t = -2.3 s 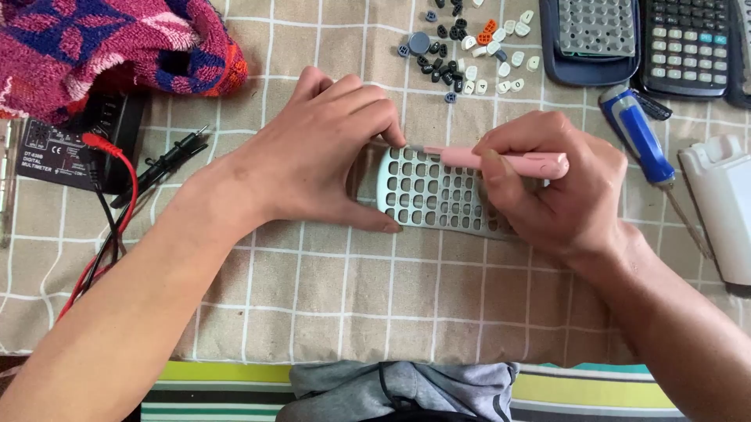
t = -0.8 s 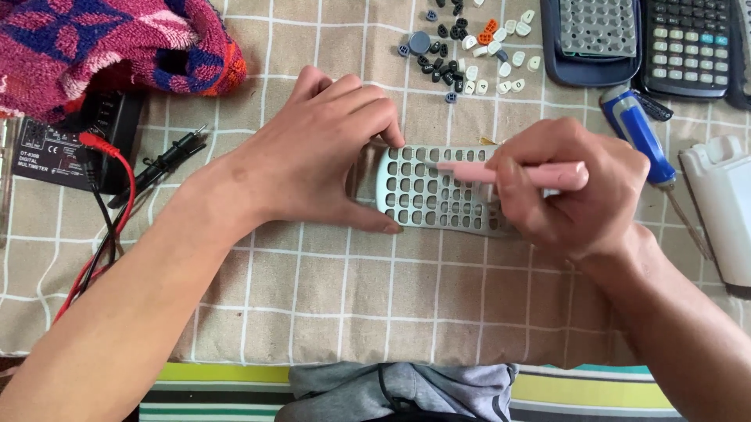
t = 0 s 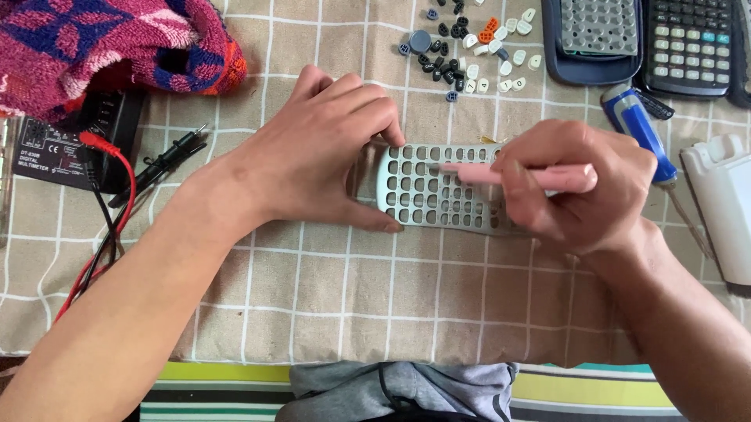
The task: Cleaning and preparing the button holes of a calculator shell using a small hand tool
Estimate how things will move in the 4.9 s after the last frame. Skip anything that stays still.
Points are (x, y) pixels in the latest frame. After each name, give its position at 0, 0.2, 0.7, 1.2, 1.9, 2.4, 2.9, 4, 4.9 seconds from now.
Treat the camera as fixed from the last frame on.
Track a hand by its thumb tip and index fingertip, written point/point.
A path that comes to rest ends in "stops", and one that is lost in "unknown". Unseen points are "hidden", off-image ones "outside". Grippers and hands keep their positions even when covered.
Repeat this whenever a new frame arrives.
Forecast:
pink pen-shaped cleaning tool: (519, 175) (513, 189) (508, 192) (511, 205) (500, 199) (515, 189) (500, 195) (525, 155) (475, 164)
right hand: (515, 155)/(517, 165) (501, 171)/(509, 189) (501, 168)/(504, 189) (508, 192)/(508, 213) (495, 188)/(494, 199) (513, 169)/(508, 179) (501, 187)/(499, 193) (533, 123)/(531, 147) (470, 147)/(470, 156)

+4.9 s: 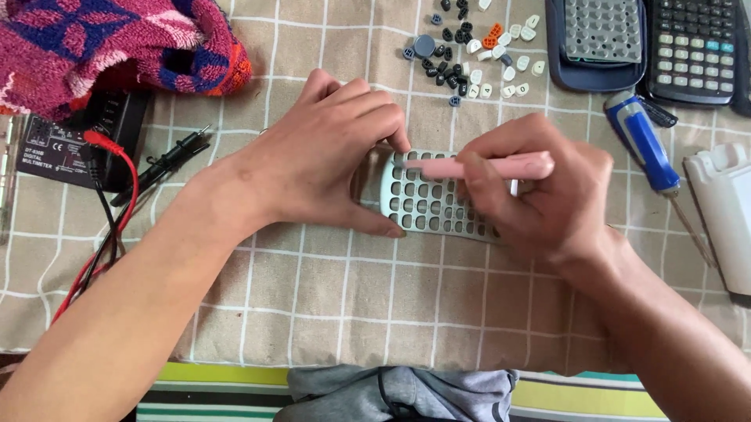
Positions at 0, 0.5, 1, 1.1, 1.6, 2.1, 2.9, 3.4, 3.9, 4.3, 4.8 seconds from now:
pink pen-shaped cleaning tool: (479, 168) (523, 158) (531, 184) (538, 184) (538, 146) (536, 169) (535, 177) (534, 188) (528, 201) (528, 202) (530, 181)
right hand: (474, 150)/(474, 159) (535, 135)/(521, 160) (548, 160)/(531, 183) (555, 156)/(535, 185) (564, 132)/(542, 153) (545, 144)/(531, 161) (542, 148)/(531, 175) (535, 162)/(541, 199) (530, 174)/(530, 201) (529, 182)/(542, 218) (539, 155)/(527, 183)

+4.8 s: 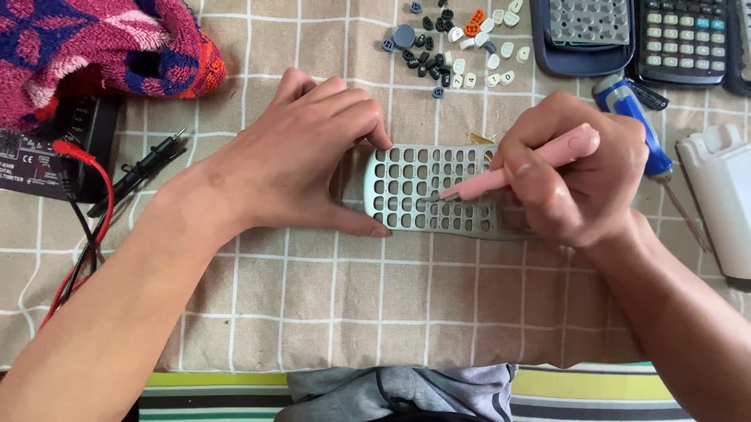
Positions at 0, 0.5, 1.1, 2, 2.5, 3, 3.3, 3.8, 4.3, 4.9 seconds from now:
pink pen-shaped cleaning tool: (516, 172) (524, 171) (522, 164) (518, 182) (521, 182) (528, 149) (517, 161) (528, 123) (535, 116) (542, 125)
right hand: (524, 145)/(513, 175) (533, 137)/(529, 186) (526, 143)/(555, 203) (530, 151)/(542, 195) (529, 150)/(544, 199) (532, 112)/(514, 152) (528, 123)/(530, 182) (532, 89)/(516, 129) (555, 79)/(535, 125) (549, 95)/(536, 132)

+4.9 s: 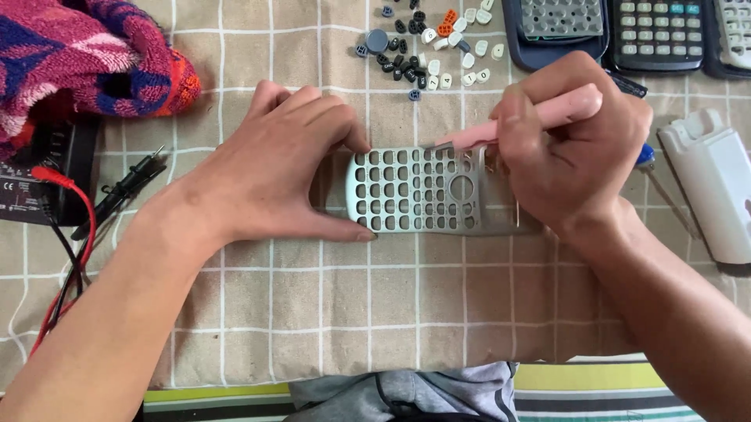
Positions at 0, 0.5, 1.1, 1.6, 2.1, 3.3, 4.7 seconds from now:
pink pen-shaped cleaning tool: (518, 124) (516, 144) (506, 141) (508, 151) (505, 152) (518, 158) (501, 197)
right hand: (522, 94)/(512, 131) (519, 109)/(511, 140) (508, 103)/(502, 128) (506, 117)/(502, 141) (508, 116)/(503, 142) (515, 133)/(512, 158) (484, 167)/(493, 194)

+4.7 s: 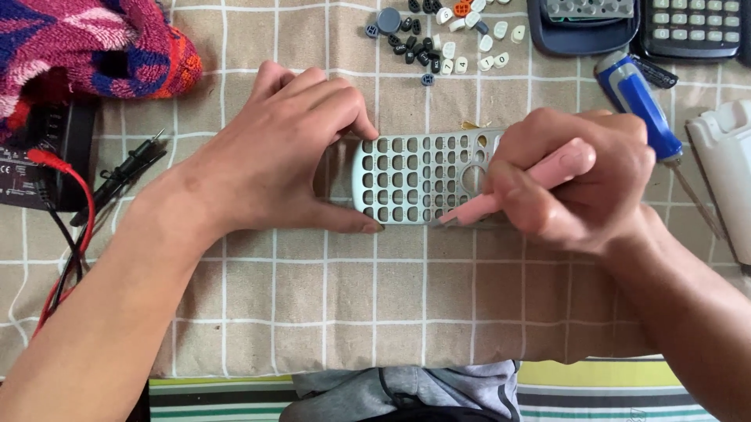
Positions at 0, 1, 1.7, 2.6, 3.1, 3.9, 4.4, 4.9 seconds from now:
pink pen-shaped cleaning tool: (518, 189) (531, 109) (542, 103) (538, 114) (542, 108) (515, 105) (529, 99) (540, 122)
left hand: (371, 236)/(363, 147) (377, 242)/(360, 155) (375, 241)/(359, 153) (376, 241)/(359, 154) (376, 240)/(359, 153) (372, 242)/(355, 152) (384, 257)/(377, 146) (385, 240)/(370, 147)
right hand: (500, 157)/(508, 186) (542, 64)/(511, 113) (544, 55)/(534, 95) (542, 67)/(524, 115) (545, 66)/(519, 111) (505, 67)/(506, 124) (494, 96)/(516, 98) (518, 110)/(516, 105)

